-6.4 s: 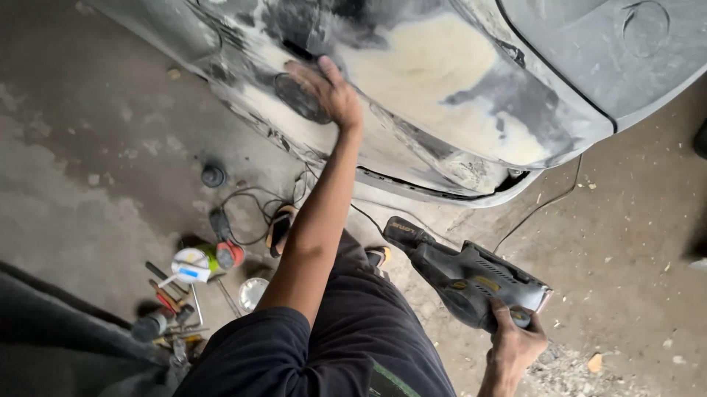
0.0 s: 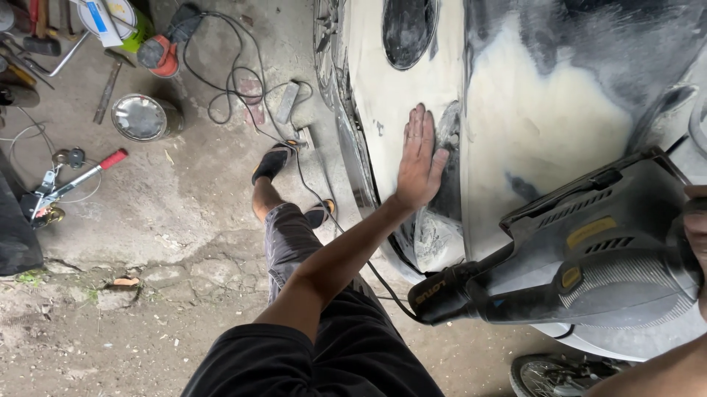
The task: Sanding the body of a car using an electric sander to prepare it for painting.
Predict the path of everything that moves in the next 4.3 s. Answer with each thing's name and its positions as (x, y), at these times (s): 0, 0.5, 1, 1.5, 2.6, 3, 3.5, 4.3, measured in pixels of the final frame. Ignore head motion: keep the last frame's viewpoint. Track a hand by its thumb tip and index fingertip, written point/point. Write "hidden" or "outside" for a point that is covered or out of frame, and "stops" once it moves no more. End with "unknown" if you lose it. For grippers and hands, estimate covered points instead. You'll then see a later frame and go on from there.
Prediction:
black electric sander: hidden hidden (564, 252) (550, 253) (541, 238) (543, 242) (548, 227) (462, 252)
left hand: (443, 150)/(427, 112) (462, 96)/(451, 49) (447, 85)/(437, 40) outside (422, 77)/(409, 32) (370, 91)/(353, 71) (362, 57)/(343, 49) (470, 316)/(438, 230)

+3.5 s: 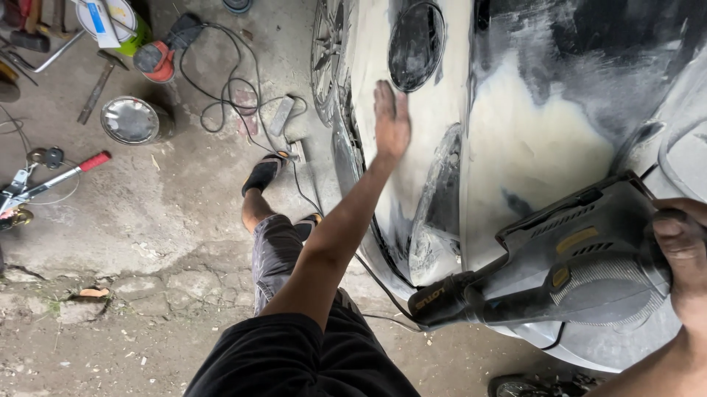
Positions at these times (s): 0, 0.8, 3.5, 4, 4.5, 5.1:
black electric sander: (566, 259) (500, 274) (356, 147) (353, 151) (360, 145) (366, 148)
left hand: (396, 92)/(375, 83) (502, 336)/(474, 253) (352, 164)/(335, 141) (351, 147)/(330, 143) (351, 135)/(329, 139) (359, 140)/(333, 140)
right hand: (666, 226)/(658, 223) (542, 239)/(566, 233) unknown

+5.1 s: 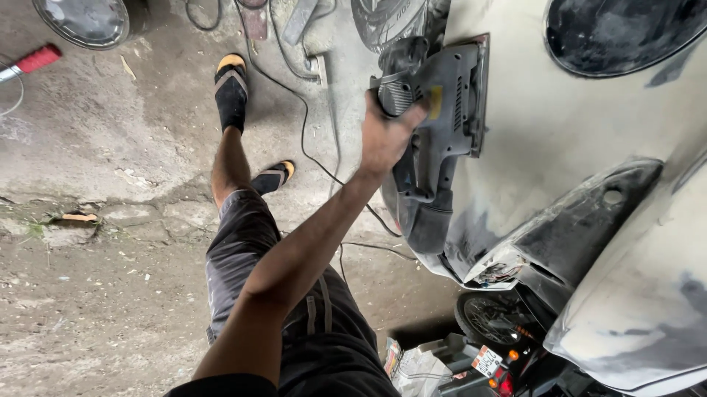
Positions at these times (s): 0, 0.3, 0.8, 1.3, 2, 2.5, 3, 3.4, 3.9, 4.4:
black electric sander: (431, 124) (450, 199) (427, 174) (418, 131) (418, 157) (408, 142) (409, 133) (411, 143) (419, 152) (426, 156)
left hand: (425, 112)/(380, 98) (442, 175)/(415, 160) (416, 148)/(398, 147) (410, 109)/(392, 116) (419, 135)/(389, 130) (406, 124)/(385, 131) (400, 123)/(383, 116) (403, 131)/(385, 123) (419, 133)/(399, 128) (426, 154)/(400, 134)
right hand: (630, 262)/(665, 222) (578, 257)/(611, 210) (447, 205)/(437, 134) (411, 141)/(412, 90) (412, 160)/(411, 107) (409, 153)/(406, 107) (403, 151)/(403, 102) (401, 156)/(407, 109) (411, 160)/(418, 108) (413, 167)/(429, 123)

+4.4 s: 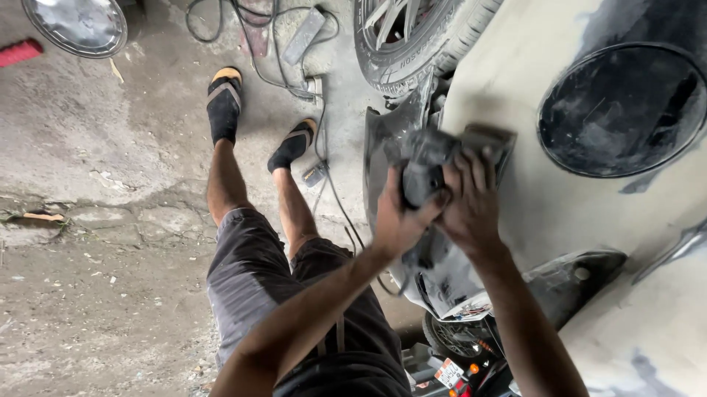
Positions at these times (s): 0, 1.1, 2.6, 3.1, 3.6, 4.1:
black electric sander: (440, 190) (455, 161) (433, 207) (435, 203) (442, 178) (458, 135)
left hand: (443, 194)/(413, 162) (436, 195)/(428, 136) (428, 210)/(411, 179) (434, 201)/(414, 174) (447, 192)/(420, 155) (446, 175)/(428, 110)
right hand: (423, 195)/(445, 155) (423, 165)/(456, 147) (412, 209)/(427, 174) (414, 213)/(429, 165) (425, 189)/(450, 151) (432, 158)/(459, 126)

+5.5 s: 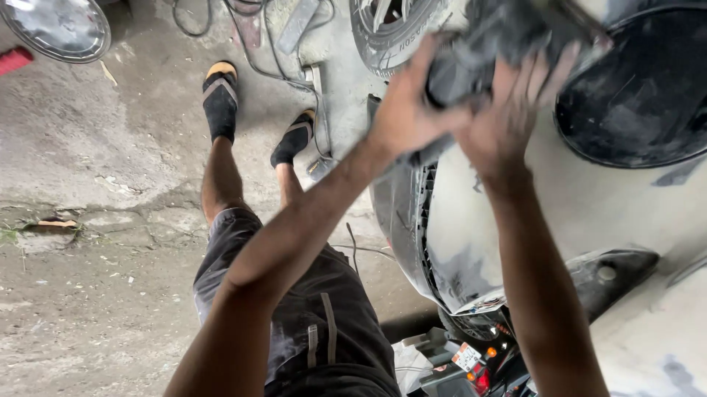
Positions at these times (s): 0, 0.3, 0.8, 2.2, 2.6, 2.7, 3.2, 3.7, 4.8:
black electric sander: (492, 61) (494, 98) (484, 77) (474, 117) (481, 98) (472, 133) (484, 79) (454, 309) outside
left hand: (477, 110)/(457, 35) (479, 141)/(459, 68) (469, 127)/(453, 54) (463, 161)/(446, 94) (463, 144)/(453, 77) (458, 173)/(448, 106) (472, 131)/(454, 63) (435, 352)/(426, 292) (424, 396)/(475, 386)
right hand: (451, 97)/(511, 49) (457, 126)/(508, 82) (453, 105)/(497, 62) (443, 137)/(479, 105) (441, 124)/(487, 88) (443, 150)/(475, 120) (449, 111)/(490, 73) (417, 325)/(485, 303) outside

